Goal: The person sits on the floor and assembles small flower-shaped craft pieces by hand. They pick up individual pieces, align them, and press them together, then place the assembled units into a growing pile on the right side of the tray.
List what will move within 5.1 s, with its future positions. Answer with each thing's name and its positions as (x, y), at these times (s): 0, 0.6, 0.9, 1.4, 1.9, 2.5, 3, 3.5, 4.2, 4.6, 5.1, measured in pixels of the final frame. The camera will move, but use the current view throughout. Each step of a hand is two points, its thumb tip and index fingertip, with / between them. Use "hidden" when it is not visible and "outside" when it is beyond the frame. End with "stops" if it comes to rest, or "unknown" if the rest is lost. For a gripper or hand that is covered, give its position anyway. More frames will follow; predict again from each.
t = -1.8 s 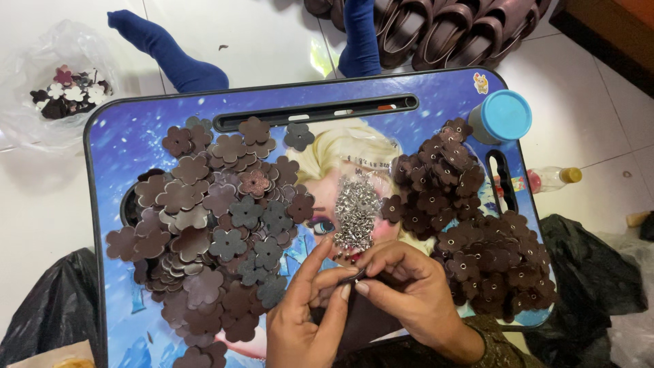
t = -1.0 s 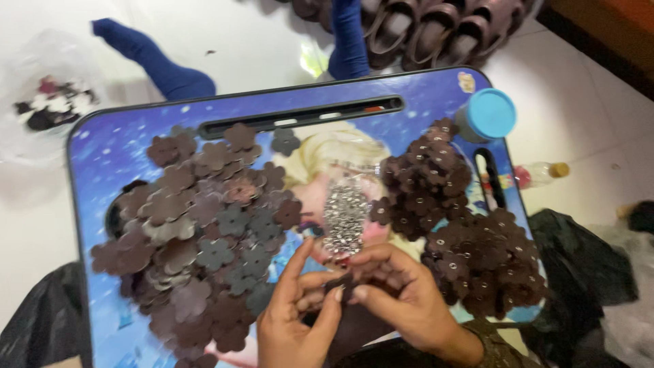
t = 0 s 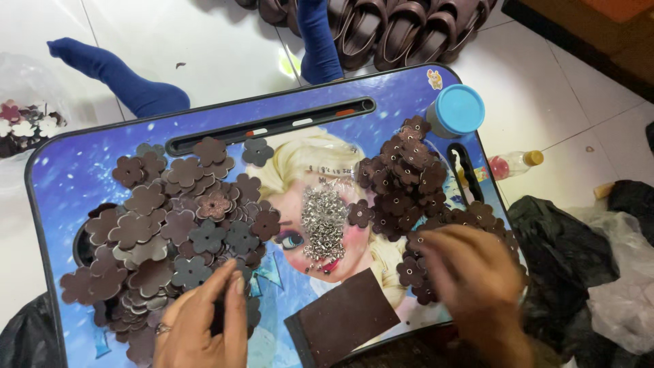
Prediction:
brown leather flower piece: hidden hidden hidden (267, 281) (294, 285) (296, 281) (306, 280) (315, 285) (311, 290) (317, 297) (380, 287)
left hand: (238, 288)/(230, 268) (222, 284)/(205, 266) (238, 279)/(216, 261) (267, 300)/(260, 289) (291, 302)/(275, 275) (285, 292)/(287, 269) (301, 298)/(302, 272) (310, 301)/(311, 279) (308, 297)/(301, 273) (313, 306)/(309, 295) (320, 307)/(311, 278)
right hand: (422, 245)/(427, 228) (357, 222)/(364, 203) (349, 243)/(349, 229) (316, 274)/(319, 264) (334, 298)/(330, 288) (341, 286)/(335, 277) (326, 294)/(318, 284) (326, 293)/(329, 281) (338, 283)/(324, 254) (336, 308)/(323, 274) (377, 293)/(371, 263)

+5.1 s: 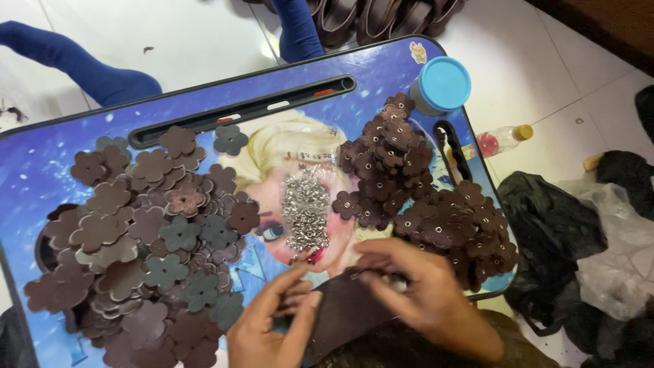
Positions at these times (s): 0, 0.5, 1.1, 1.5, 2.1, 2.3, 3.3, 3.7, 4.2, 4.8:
brown leather flower piece: (199, 292) (199, 292) (200, 286) (279, 286) (299, 277) (303, 278) (310, 279) (308, 286) (344, 290) hidden
left hand: (310, 298)/(300, 269) (204, 306)/(196, 285) (204, 292)/(185, 276) (275, 313)/(266, 298) (292, 293)/(281, 264) (295, 295)/(287, 266) (307, 295)/(297, 261) (305, 297)/(293, 263) (295, 306)/(279, 272) (202, 314)/(189, 293)
right hand: (368, 280)/(360, 250) (314, 264)/(308, 252) (318, 258)/(310, 245) (331, 287)/(330, 279) (330, 289)/(322, 279) (327, 286)/(321, 279) (323, 286)/(319, 272) (324, 295)/(313, 276) (351, 292)/(340, 279) (331, 246)/(327, 234)

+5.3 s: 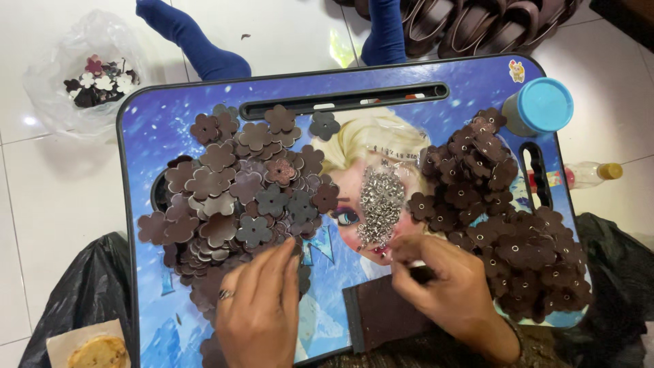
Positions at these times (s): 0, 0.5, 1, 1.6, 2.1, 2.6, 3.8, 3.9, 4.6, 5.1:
brown leather flower piece: (325, 197) (331, 190) (362, 252) (378, 270) (385, 272) (374, 289) hidden hidden hidden hidden
brown leather flower piece: (301, 208) (301, 208) (301, 208) (301, 208) (301, 208) (301, 208) (301, 208) (301, 208) (313, 221) (328, 249)
left hand: (294, 258)/(287, 239) (331, 204)/(320, 178) (351, 259)/(347, 236) (367, 288)/(364, 258) (375, 294)/(377, 268) (363, 301)/(360, 265) (313, 231)/(310, 216) (301, 223)/(296, 205) (305, 224)/(299, 215) (323, 267)/(313, 254)
right hand: (397, 265)/(401, 254) (385, 289)/(384, 280) (393, 290)/(389, 282) (390, 291)/(389, 282) (390, 289)/(397, 267) (382, 301)/(377, 282) (424, 250)/(425, 229) (383, 251)/(383, 233) (347, 235)/(350, 220) (361, 258)/(359, 244)

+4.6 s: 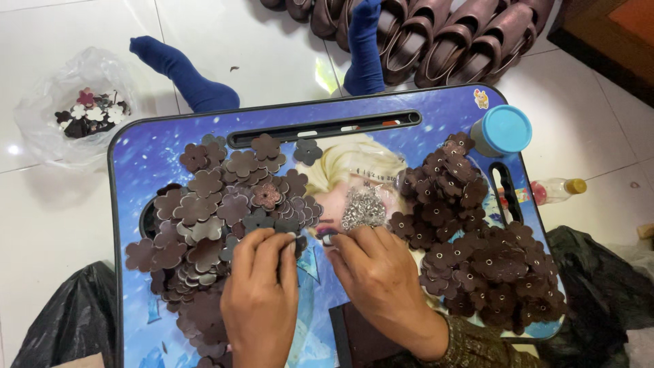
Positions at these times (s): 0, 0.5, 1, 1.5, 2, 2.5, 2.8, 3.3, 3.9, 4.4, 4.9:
brown leather flower piece: (297, 243) (313, 270) (302, 262) (305, 264) (339, 292) (343, 289) (343, 287) (350, 297) (353, 295) (354, 296) (353, 313)
left hand: (290, 246)/(284, 237) (309, 288)/(299, 276) (290, 271)/(287, 256) (301, 266)/(295, 256) (327, 295)/(314, 268) (330, 300)/(317, 268) (332, 302)/(320, 271) (340, 307)/(330, 277) (340, 303)/(312, 255) (349, 304)/(319, 255) (349, 321)/(339, 269)
right hand: (330, 256)/(333, 241) (344, 277)/(342, 263) (359, 287)/(353, 274) (352, 295)/(347, 283) (359, 305)/(355, 294) (356, 305)/(352, 291) (352, 305)/(352, 289) (359, 305)/(358, 287) (369, 286)/(352, 277) (374, 296)/(355, 284) (362, 319)/(355, 305)

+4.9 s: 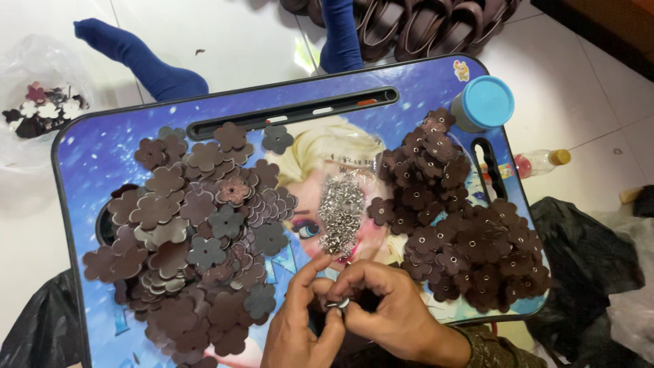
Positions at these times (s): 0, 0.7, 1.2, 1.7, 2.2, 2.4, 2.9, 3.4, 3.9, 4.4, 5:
brown leather flower piece: (269, 239) (269, 239) (269, 239) (273, 238) (283, 236) (316, 274) (339, 278) (342, 280) (341, 284) (339, 303) (427, 287)
left hand: (335, 311)/(322, 259) (271, 270)/(256, 247) (254, 264)/(246, 244) (282, 251)/(265, 231) (276, 257)/(276, 246) (296, 270)/(304, 263) (330, 296)/(329, 269) (333, 295)/(333, 268) (338, 296)/(327, 261) (331, 314)/(330, 282) (350, 319)/(336, 276)
right hand: (348, 308)/(340, 295) (401, 210)/(408, 189) (356, 274)/(357, 265) (349, 270)/(350, 259) (344, 284)/(345, 271) (350, 296)/(350, 282) (347, 295)/(351, 277) (350, 293)/(357, 274) (357, 287)/(351, 276) (354, 306)/(350, 296) (420, 300)/(425, 282)

